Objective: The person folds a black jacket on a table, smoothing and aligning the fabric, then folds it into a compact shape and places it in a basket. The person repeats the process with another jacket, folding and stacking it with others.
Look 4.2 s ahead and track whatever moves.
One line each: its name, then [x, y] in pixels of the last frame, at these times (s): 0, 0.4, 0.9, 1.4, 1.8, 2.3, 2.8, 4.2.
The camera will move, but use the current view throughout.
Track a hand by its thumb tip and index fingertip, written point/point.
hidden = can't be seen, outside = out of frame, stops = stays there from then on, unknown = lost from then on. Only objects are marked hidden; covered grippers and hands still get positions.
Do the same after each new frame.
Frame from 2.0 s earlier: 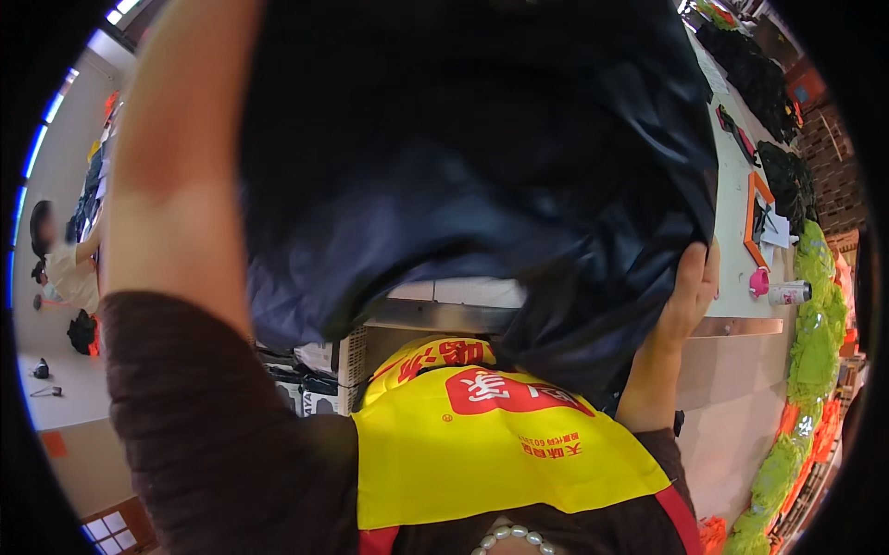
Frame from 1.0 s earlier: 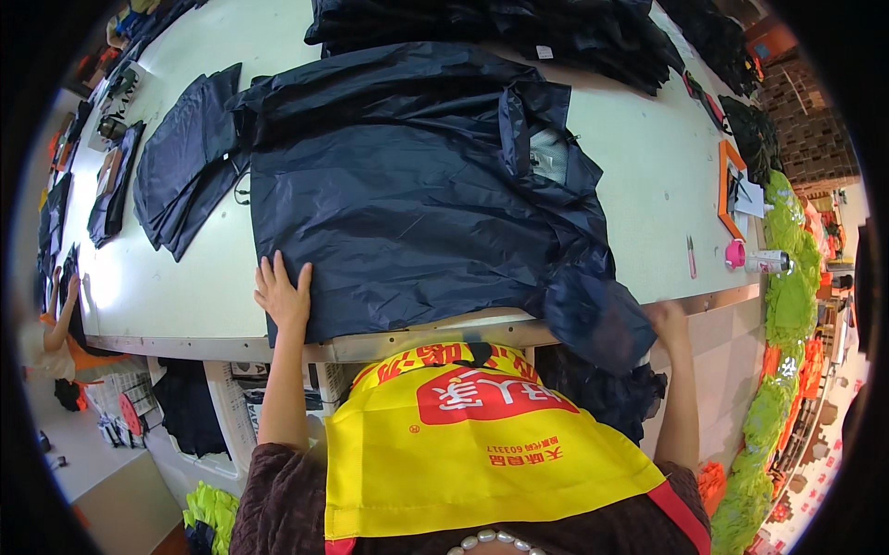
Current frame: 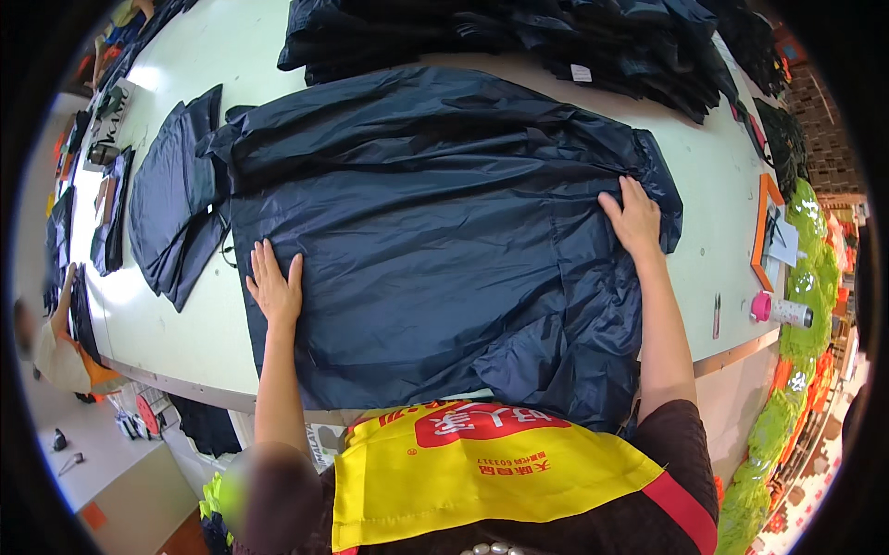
dark navy jacket: [444, 250] [424, 235] [422, 206] [454, 224] [455, 250] [435, 332] [420, 327] [472, 328]
left hand: [295, 260]/[264, 244] [267, 155]/[235, 153] [289, 168]/[287, 167] [407, 313]/[393, 263] [297, 308]/[265, 287] [320, 341]/[297, 319] [489, 404]/[486, 362] [518, 366]/[520, 363]
right hand: [603, 199]/[624, 180] [576, 111]/[583, 109] [557, 137]/[572, 105] [550, 185]/[570, 152] [657, 321]/[652, 316] [650, 395]/[657, 394] [569, 346]/[554, 323] [508, 410]/[507, 400]

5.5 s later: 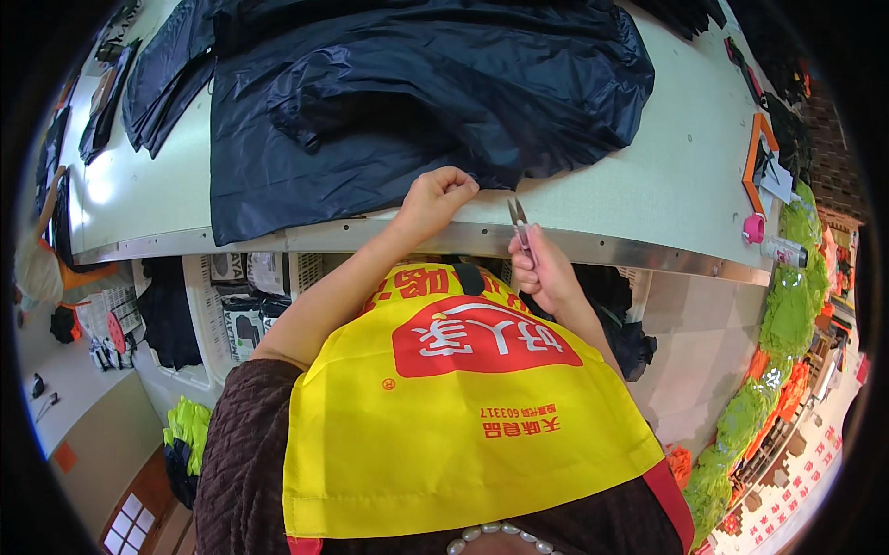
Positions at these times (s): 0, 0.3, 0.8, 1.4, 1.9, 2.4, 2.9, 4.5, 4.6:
dark navy jacket: [417, 111] [409, 112] [392, 101] [392, 101] [386, 86] [376, 103] [379, 93] [405, 134] [405, 132]
pink thread snips: [521, 226] [493, 214] [594, 232] [707, 203] stops
left hand: [472, 189]/[471, 192] [475, 191]/[473, 193] [335, 259]/[334, 262] [275, 175]/[276, 182] [191, 146]/[197, 130] [227, 177]/[239, 180] [217, 176]/[208, 149] [296, 198]/[277, 163] [309, 204]/[291, 167]
right hand: [534, 226]/[512, 250] [508, 209]/[490, 234] [602, 222]/[597, 241] [540, 159]/[560, 123] [528, 202]/[510, 151] [577, 121]/[580, 106] [523, 141]/[531, 103] [508, 204]/[519, 161] [495, 213]/[502, 167]

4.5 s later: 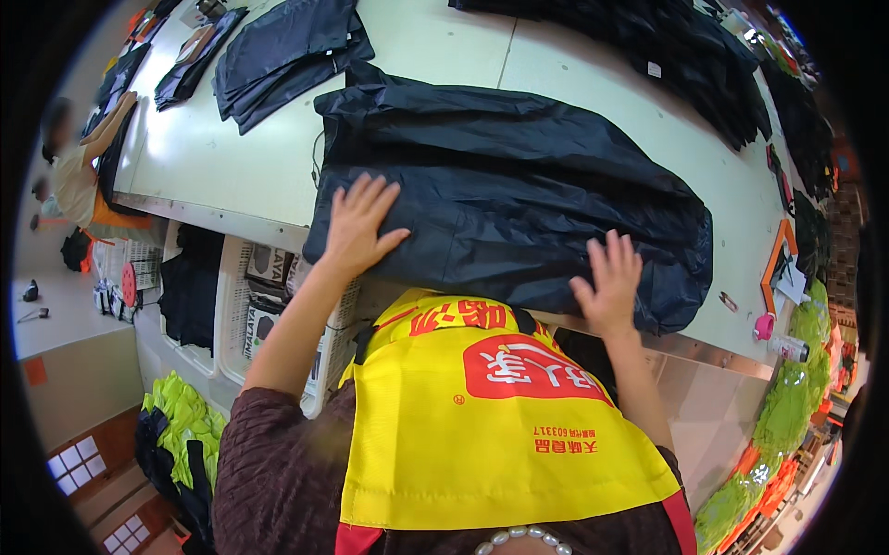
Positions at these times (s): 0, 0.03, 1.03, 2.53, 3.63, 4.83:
dark navy jacket: [507, 201] [505, 199] [512, 173] [516, 151] [518, 169] [488, 166]
left hand: [393, 228]/[385, 189] [402, 237]/[395, 197] [361, 46]/[349, 24] [451, 18]/[441, 26] [356, 70]/[351, 73] [338, 78]/[337, 72]
right hand: [574, 282]/[591, 248] [561, 288]/[577, 250] [649, 131]/[649, 110] [635, 168]/[648, 152] [674, 197]/[674, 198] [650, 170]/[648, 154]

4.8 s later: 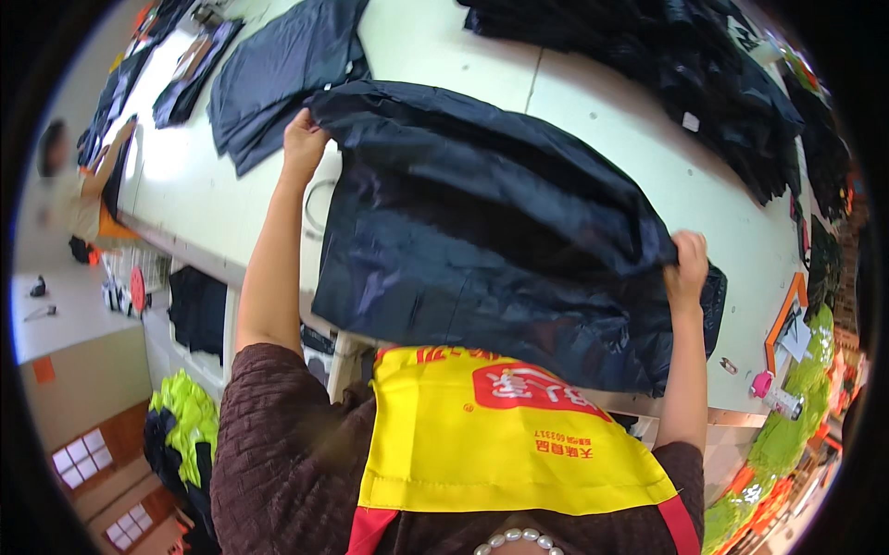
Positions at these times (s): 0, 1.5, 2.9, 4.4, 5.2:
dark navy jacket: [500, 243] [504, 250] [576, 272] [553, 279] [498, 222]
folded dark navy trousers: hidden hidden [744, 89] [716, 263] hidden
left hand: [335, 120]/[335, 113] [358, 247]/[358, 246] [516, 262]/[495, 249] [538, 319]/[553, 274] [511, 362]/[532, 331]
right hand: [672, 250]/[674, 236] [445, 296]/[433, 261] [789, 136]/[795, 88] [744, 261]/[723, 240] [518, 331]/[511, 325]

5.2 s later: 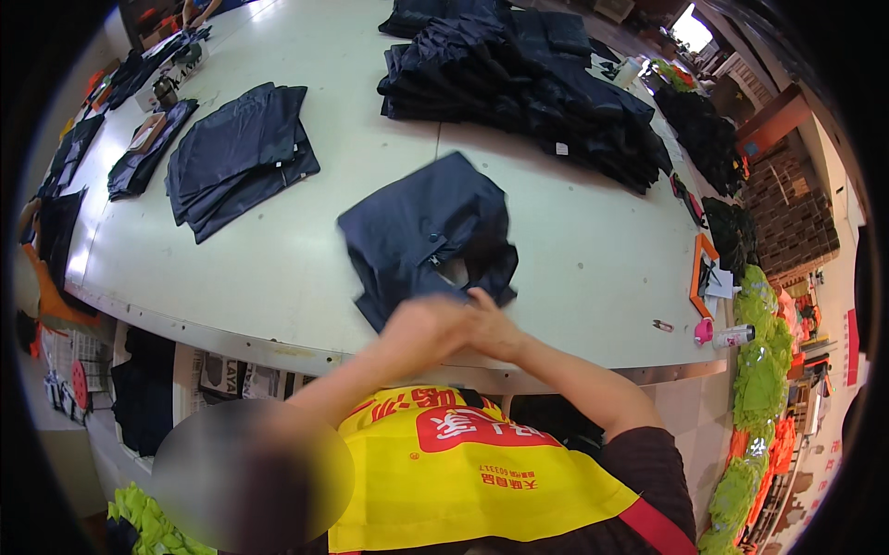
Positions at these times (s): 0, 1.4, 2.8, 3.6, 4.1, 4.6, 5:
dark navy jacket: [428, 243] [431, 276] [558, 291] [501, 293] [490, 309] [484, 317] [499, 319]
dark zip pouch with printed front: [236, 142] [236, 142] [406, 248] [389, 244] [385, 226] [387, 216] [409, 207]
left hand: [466, 344]/[475, 316] [411, 310]/[406, 301] [414, 308]/[412, 294] [415, 300]/[410, 291] [413, 276]/[414, 273] [440, 307]/[446, 289] [438, 319]/[396, 278]
right hand: [464, 336]/[456, 332] [407, 303]/[441, 270] [551, 285]/[566, 294] [500, 312]/[517, 287] [490, 326]/[514, 305] [465, 305]/[475, 288] [488, 295]/[484, 264]

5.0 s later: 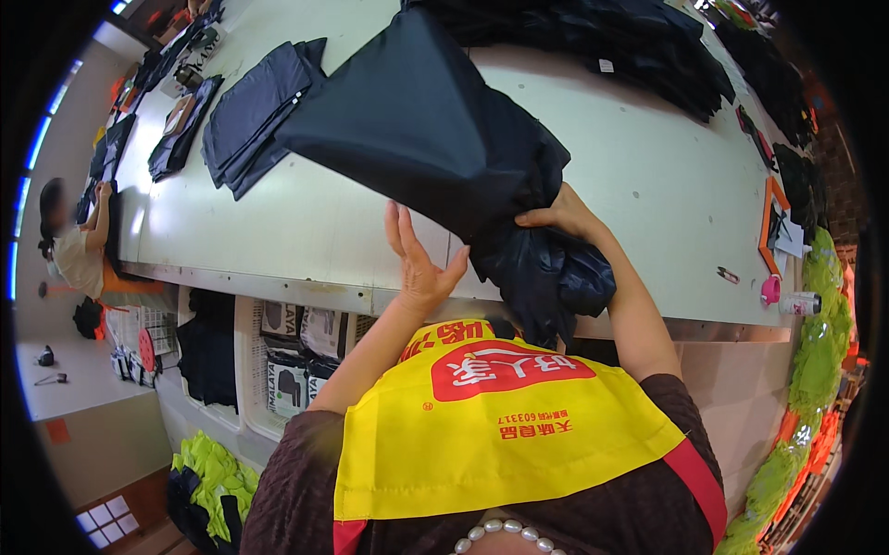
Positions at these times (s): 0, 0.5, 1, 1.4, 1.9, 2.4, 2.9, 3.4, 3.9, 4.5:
dark navy jacket: [535, 250] [513, 260] [533, 293] [564, 257] [529, 220] [535, 199] [529, 198] [531, 188] [537, 183] [529, 200]
dark zip pouch with printed front: [417, 132] [548, 115] [554, 167] [557, 203] [563, 209] [560, 204] [535, 206] [514, 213] [531, 214] [547, 223]
left hand: [465, 249]/[408, 206] [462, 224]/[494, 178] [456, 240]/[459, 230] [489, 309]/[458, 315] [496, 258]/[492, 267] [531, 263]/[531, 259] [508, 269]/[506, 277] [498, 268]/[501, 289] [346, 316]/[338, 344] [376, 382]/[371, 395]
right hand: [520, 222]/[520, 189] [513, 207]/[534, 199] [540, 267]/[537, 241] [555, 215]/[547, 197] [540, 215]/[543, 209] [540, 254]/[542, 198] [534, 248]/[527, 201] [543, 228]/[533, 191] [546, 228]/[543, 188] [557, 252]/[552, 212]

